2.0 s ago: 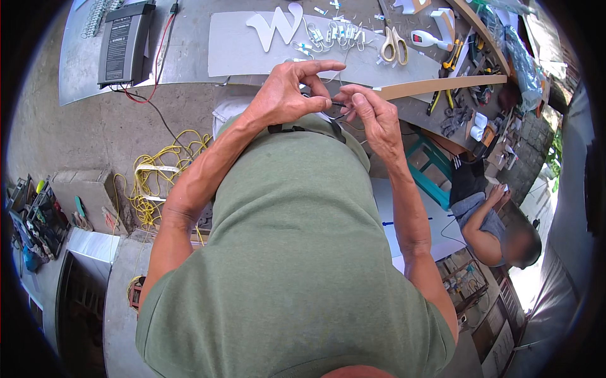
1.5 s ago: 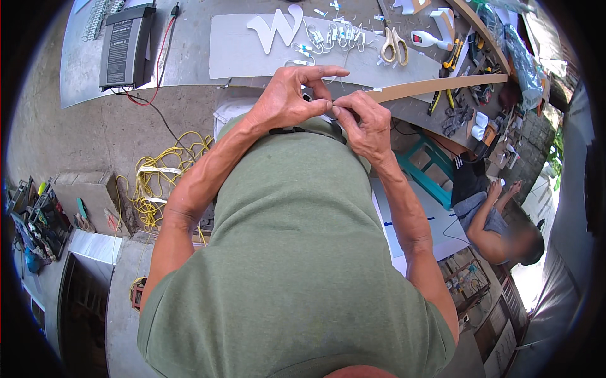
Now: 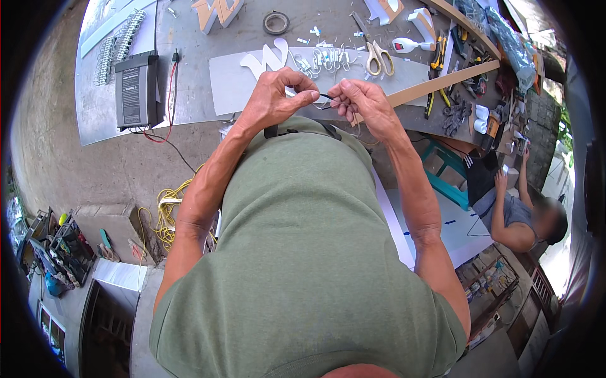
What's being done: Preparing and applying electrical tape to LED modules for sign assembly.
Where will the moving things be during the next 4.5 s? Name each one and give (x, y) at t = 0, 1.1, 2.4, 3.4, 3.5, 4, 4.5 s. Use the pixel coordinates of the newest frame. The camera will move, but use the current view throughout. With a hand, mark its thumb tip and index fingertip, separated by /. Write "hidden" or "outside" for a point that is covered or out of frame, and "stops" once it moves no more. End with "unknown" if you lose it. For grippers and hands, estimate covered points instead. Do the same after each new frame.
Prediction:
white LED module string with taped wire lead: (325, 95) (311, 67) (306, 65) (281, 90) (279, 91) (290, 82) (286, 79)
left hand: (317, 96)/(315, 90) (288, 61)/(286, 65) (224, 49)/(217, 43) (254, 64)/(257, 53) (252, 63)/(257, 53) (249, 63)/(256, 52) (235, 61)/(234, 46)
right hand: (340, 85)/(330, 96) (338, 63)/(331, 61) (447, 318)/(483, 323) (282, 58)/(288, 64) (278, 55)/(289, 63) (301, 56)/(305, 55) (267, 48)/(266, 42)

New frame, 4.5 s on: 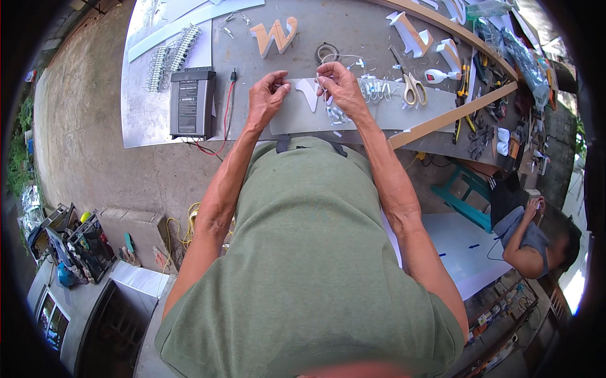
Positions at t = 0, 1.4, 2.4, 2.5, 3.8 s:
white LED module string with taped wire lead: (335, 108) (318, 109) (323, 113) (323, 113) (312, 107)
left hand: (288, 87)/(287, 74) (298, 86)/(298, 74) (302, 85)/(299, 78) (301, 85)/(299, 78) (309, 89)/(309, 90)
right hand: (318, 78)/(317, 72) (309, 87)/(309, 84) (319, 94)/(319, 95) (320, 97)/(321, 98) (310, 97)/(316, 95)

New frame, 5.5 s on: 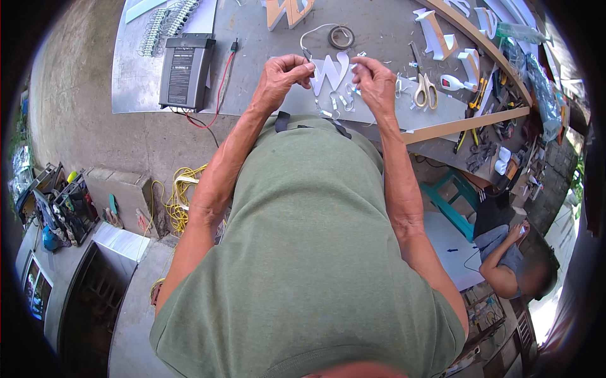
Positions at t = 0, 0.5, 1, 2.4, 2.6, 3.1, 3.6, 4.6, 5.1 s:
white LED module string with taped wire lead: (331, 102) (318, 101) (316, 95) (306, 101) (329, 92) (313, 116) (337, 95) (341, 101) (324, 91)
left hand: (311, 67)/(312, 71) (304, 56)/(304, 59) (312, 70)/(311, 71) (286, 34)/(301, 37) (286, 34)/(301, 49) (305, 59)/(307, 85) (335, 77)/(338, 68) (334, 88)/(330, 86) (335, 65)/(333, 68)
right hand: (356, 66)/(350, 64) (313, 85)/(325, 75) (313, 84)/(315, 83) (310, 112)/(311, 103) (337, 86)/(330, 87) (349, 57)/(339, 34) (349, 75)/(356, 71) (350, 92)/(353, 78) (339, 84)/(351, 70)

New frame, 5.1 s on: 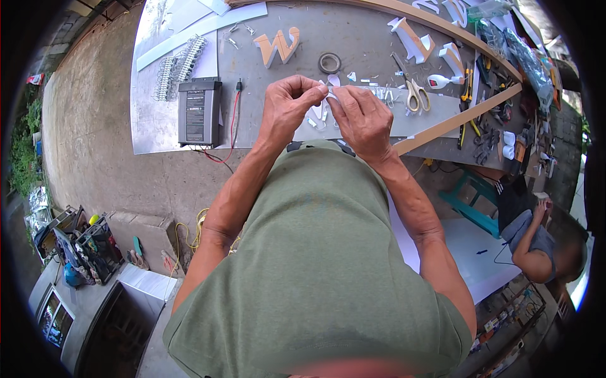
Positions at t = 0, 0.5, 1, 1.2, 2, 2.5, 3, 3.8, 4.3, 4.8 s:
white LED module string with taped wire lead: (320, 112) (321, 112) (323, 114) (321, 115) (320, 115) (304, 108) (319, 119) (322, 100) (317, 102) (313, 97)
left hand: (324, 88)/(324, 91) (324, 85)/(324, 84) (323, 86)/(321, 89) (323, 87)/(322, 86) (319, 86)/(317, 85) (274, 48)/(278, 45) (261, 67)/(262, 63) (302, 134)/(301, 134) (303, 95)/(302, 90) (302, 91)/(300, 89)
right hand: (332, 104)/(338, 88) (342, 93)/(334, 105) (331, 99)/(336, 92) (339, 91)/(335, 97) (336, 85)/(333, 98) (306, 111)/(304, 105) (320, 126)/(318, 119) (322, 101)/(317, 100) (318, 101)/(317, 104) (316, 100)/(316, 103)

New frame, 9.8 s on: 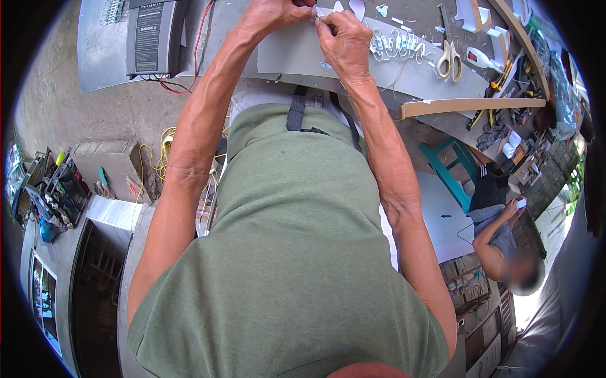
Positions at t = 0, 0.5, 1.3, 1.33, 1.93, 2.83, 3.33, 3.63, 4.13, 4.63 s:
white LED module string with taped wire lead: (316, 18) (321, 24) (329, 45) (330, 45) (332, 49) (333, 52) (352, 59) (366, 57) (390, 42) (401, 31)
left hand: (311, 10)/(306, 5) (309, 11)/(304, 6) (312, 11)/(306, 5) (313, 11)/(306, 5) (310, 21)/(304, 18) (326, 42)/(323, 41) (335, 42)/(324, 46) (354, 60)/(369, 38) (332, 46)/(331, 41) (309, 41)/(319, 34)
right hand: (322, 19)/(325, 21) (321, 27)/(324, 24) (320, 18)/(327, 24) (319, 17)/(327, 25) (323, 57)/(339, 57) (328, 66)/(339, 63) (353, 71)/(358, 64) (363, 65)/(366, 61) (410, 52)/(409, 46) (351, 58)/(356, 28)

